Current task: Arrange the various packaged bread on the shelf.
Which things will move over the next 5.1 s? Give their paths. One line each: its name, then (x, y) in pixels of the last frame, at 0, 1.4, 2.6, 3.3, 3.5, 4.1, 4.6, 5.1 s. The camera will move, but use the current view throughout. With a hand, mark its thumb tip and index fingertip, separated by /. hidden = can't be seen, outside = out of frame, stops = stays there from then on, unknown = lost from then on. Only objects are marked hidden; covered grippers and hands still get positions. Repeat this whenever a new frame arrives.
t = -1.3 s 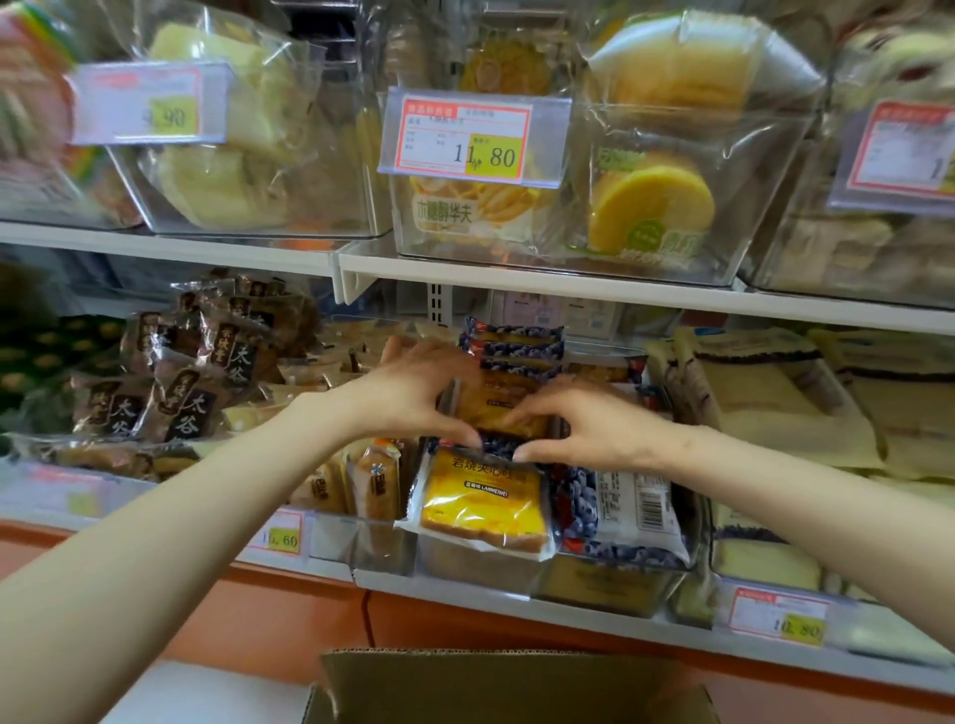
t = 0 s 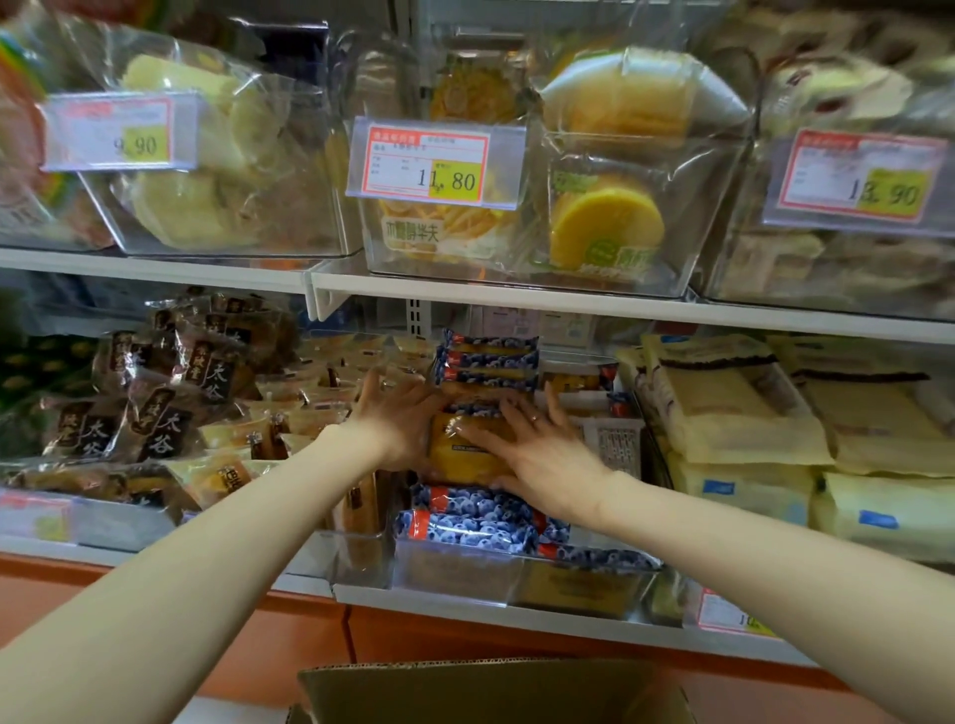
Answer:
blueberry-print toast packet with white back label: (609, 455) (576, 445) (489, 483) (497, 489) (495, 483) hidden hidden hidden
yellow toast packet with blueberry-print edges: hidden hidden (584, 465) (607, 433) (598, 443) (502, 496) stops
left hand: (446, 468)/(454, 383) (579, 491)/(541, 427) (519, 556)/(541, 482) (509, 529)/(522, 428) (487, 543)/(514, 427) (503, 549)/(520, 478) stops
right hand: (486, 475)/(457, 412) (572, 436)/(572, 409) (583, 477)/(587, 412) (601, 398)/(602, 348) (595, 400)/(591, 352) (522, 418)/(525, 403) (578, 420)/(567, 347) (584, 400)/(592, 384)

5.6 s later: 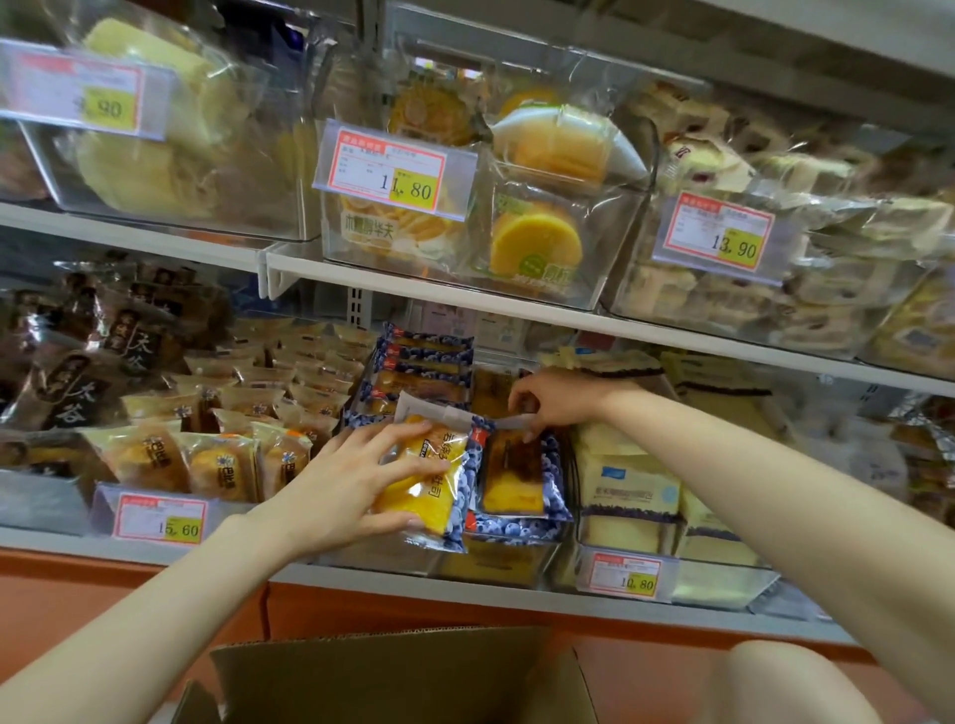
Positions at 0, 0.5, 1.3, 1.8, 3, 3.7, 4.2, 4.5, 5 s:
yellow toast packet with blueberry-print edges: (428, 475) (415, 448) (403, 449) (407, 437) (423, 450) (506, 358) (519, 363) (500, 380) (493, 389)
yellow toast packet with blueberry-print edges: (494, 393) (499, 398) (508, 361) (502, 364) (486, 356) stops
left hand: (426, 519)/(454, 456) (424, 520)/(447, 459) (415, 500)/(449, 456) (415, 504)/(445, 460) (440, 492)/(424, 435) (389, 507)/(399, 455) (405, 488)/(413, 440) (403, 492)/(412, 442) (391, 507)/(405, 452)
right hand: (514, 438)/(508, 412) (492, 394)/(507, 361) (521, 351)/(497, 344) (530, 351)/(500, 349) (443, 441)/(460, 414) (514, 340)/(528, 315) (509, 344)/(524, 335) (516, 361)/(502, 329) (487, 385)/(484, 343)

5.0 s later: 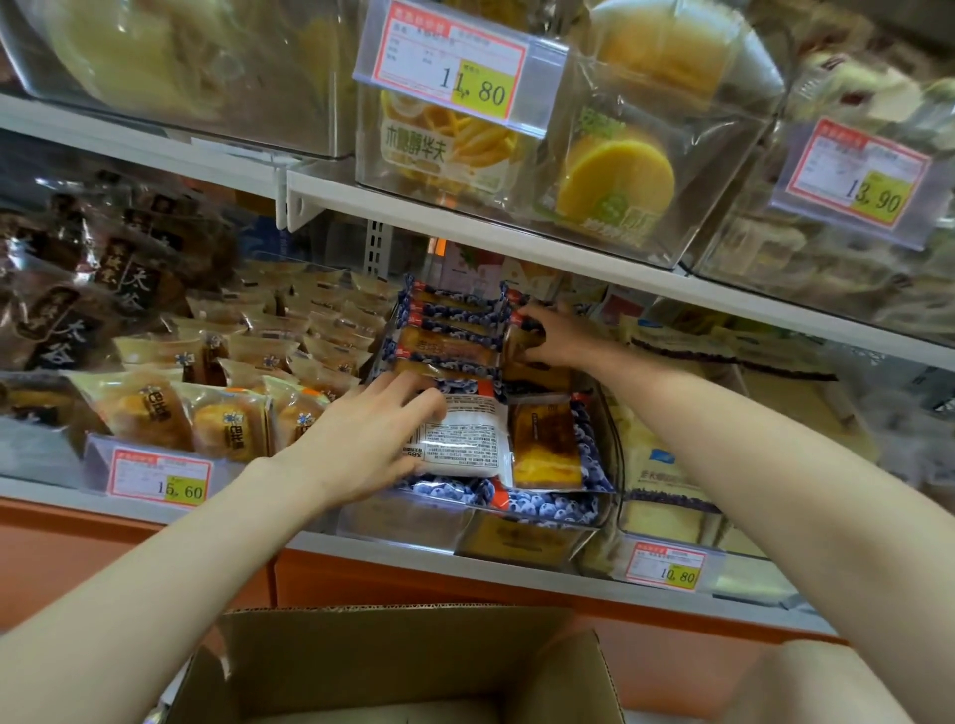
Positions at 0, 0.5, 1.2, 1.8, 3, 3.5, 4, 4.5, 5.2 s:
yellow toast packet with blueberry-print edges: hidden hidden hidden hidden hidden hidden hidden (441, 375) (443, 401)
blueberry-print toast packet with white back label: (454, 436) (452, 436) (453, 436) (452, 436) (452, 439) (455, 437) (457, 438) (492, 439) (505, 414)
yellow toast packet with blueberry-print edges: (551, 442) (551, 442) (554, 452) (556, 443) (551, 384) (556, 385) (548, 398) (570, 402) hidden
left hand: (415, 478)/(433, 420) (409, 492)/(429, 398) (403, 499)/(425, 397) (403, 491)/(423, 397) (407, 486)/(428, 396) (405, 486)/(429, 397) (410, 481)/(434, 394) (458, 472)/(478, 384) (429, 351)/(412, 331)
right hand: (518, 351)/(516, 304) (519, 363)/(516, 319) (543, 441)/(543, 393) (544, 449)/(543, 387) (585, 366)/(531, 353) (575, 375)/(530, 358) (551, 384)/(520, 377) (558, 419)/(539, 361) (528, 413)/(510, 396)

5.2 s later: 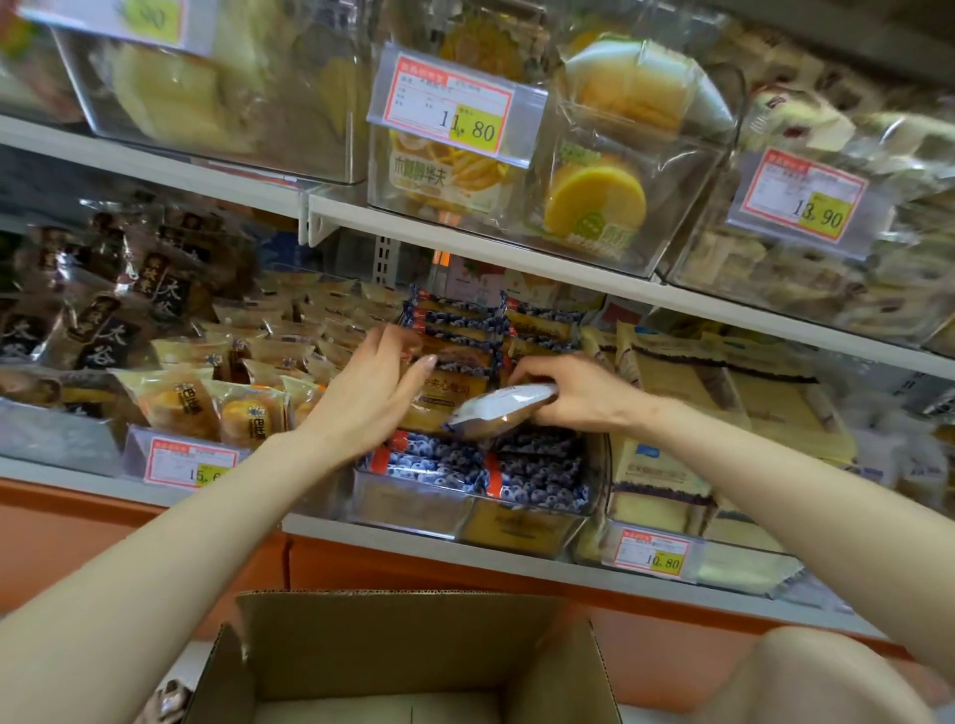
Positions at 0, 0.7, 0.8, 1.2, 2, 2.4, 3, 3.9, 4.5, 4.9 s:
yellow toast packet with blueberry-print edges: (445, 399) (434, 394) (435, 394) (424, 382) (445, 397) (441, 398) (439, 399) (431, 397) stops
blueberry-print toast packet with white back label: (501, 411) (522, 405) (512, 386) (478, 395) (548, 406) (537, 408) (545, 418) (544, 429) stops
left hand: (432, 352)/(417, 334) (459, 416)/(443, 358) (465, 395)/(429, 339) (448, 381)/(421, 348) (454, 443)/(466, 404) (470, 450)/(465, 418) (475, 452)/(462, 429) (532, 422)/(523, 373) (514, 423)/(508, 370) (534, 437)/(508, 377)
right hand: (523, 410)/(506, 394) (498, 396)/(498, 367) (506, 363)/(508, 334) (516, 349)/(522, 331) (547, 402)/(530, 342) (534, 401)/(505, 346) (502, 454)/(494, 407) (522, 395)/(525, 358) (509, 395)/(525, 364) (514, 370)/(525, 337)

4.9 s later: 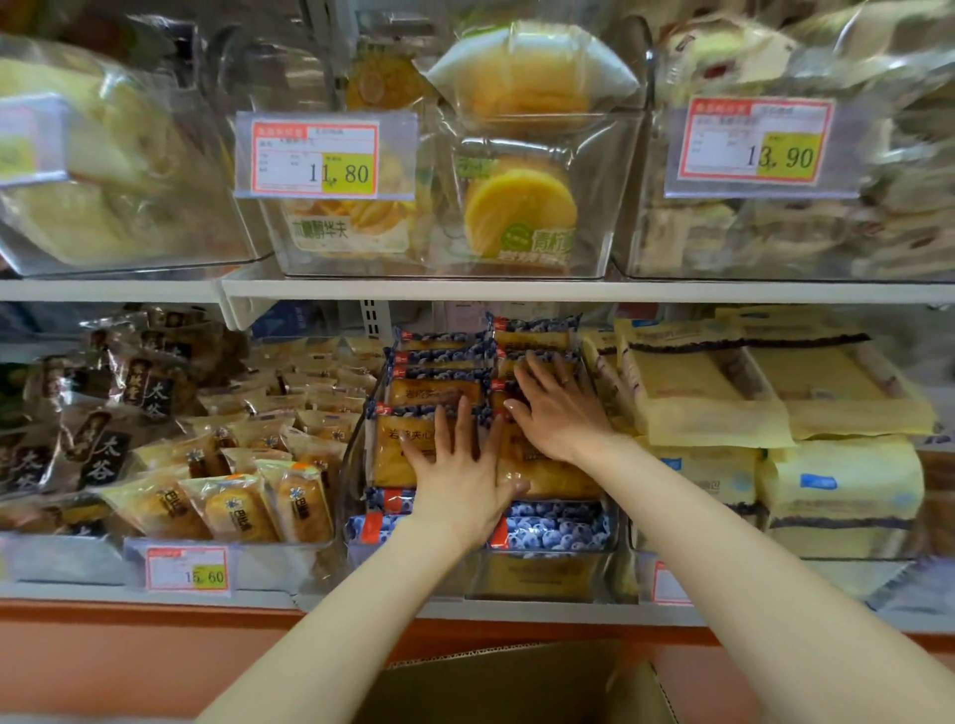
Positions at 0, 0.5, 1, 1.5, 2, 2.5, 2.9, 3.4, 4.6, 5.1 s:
blueberry-print toast packet with white back label: (549, 461) (549, 461) (549, 461) (549, 461) (545, 457) (542, 442) (540, 447) (524, 439) stops
cream bag of sliced bread: (701, 385) (701, 385) (701, 385) (701, 385) (701, 385) (701, 385) (701, 385) (701, 385) (710, 380) (797, 401)
left hand: (534, 471)/(500, 407) (520, 478)/(502, 411) (518, 484)/(504, 413) (506, 485)/(489, 414) (478, 505)/(485, 449) (491, 487)/(490, 428) (505, 498)/(512, 437) (631, 427)/(620, 383) (666, 411)/(665, 380) (683, 433)/(660, 379)
right hand: (505, 397)/(515, 358) (486, 369)/(503, 329) (488, 348)/(499, 326) (497, 360)/(512, 320) (517, 520)/(514, 464) (496, 483)/(502, 420) (527, 459)/(520, 416) (700, 452)/(673, 379) (709, 432)/(688, 372) (821, 440)/(833, 388)

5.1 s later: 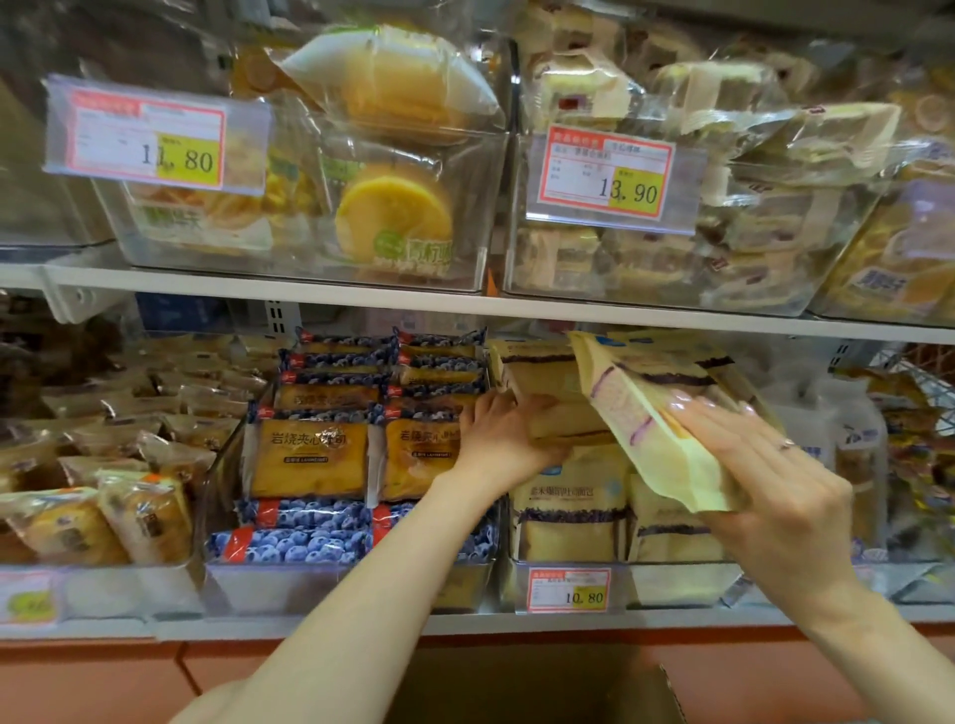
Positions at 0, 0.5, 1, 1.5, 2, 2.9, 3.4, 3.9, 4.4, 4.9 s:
cream bag of sliced bread: (649, 418) (680, 415) (602, 405) (572, 398) (587, 399) (595, 396) (585, 381) (585, 381) (585, 381) (594, 395)
cream bag of sliced bread: (716, 373) (716, 373) (716, 373) (716, 373) (691, 393) (712, 381) (869, 409) (868, 415) (851, 406) (727, 389)
left hand: (568, 444)/(553, 391) (543, 404)/(538, 371) (540, 411)/(518, 376) (542, 414)/(529, 385) (604, 451)/(598, 404) (662, 458)/(627, 419) (687, 438)/(667, 423) (667, 405)/(653, 398) (681, 416)/(671, 369) (651, 421)/(619, 367)
right hand: (670, 454)/(681, 406) (705, 454)/(712, 403) (615, 433)/(617, 386) (553, 489)/(549, 418) (696, 417)/(731, 375) (683, 413)/(731, 387) (847, 432)/(887, 413) (858, 448)/(895, 420) (841, 437)/(877, 409) (707, 417)/(745, 379)

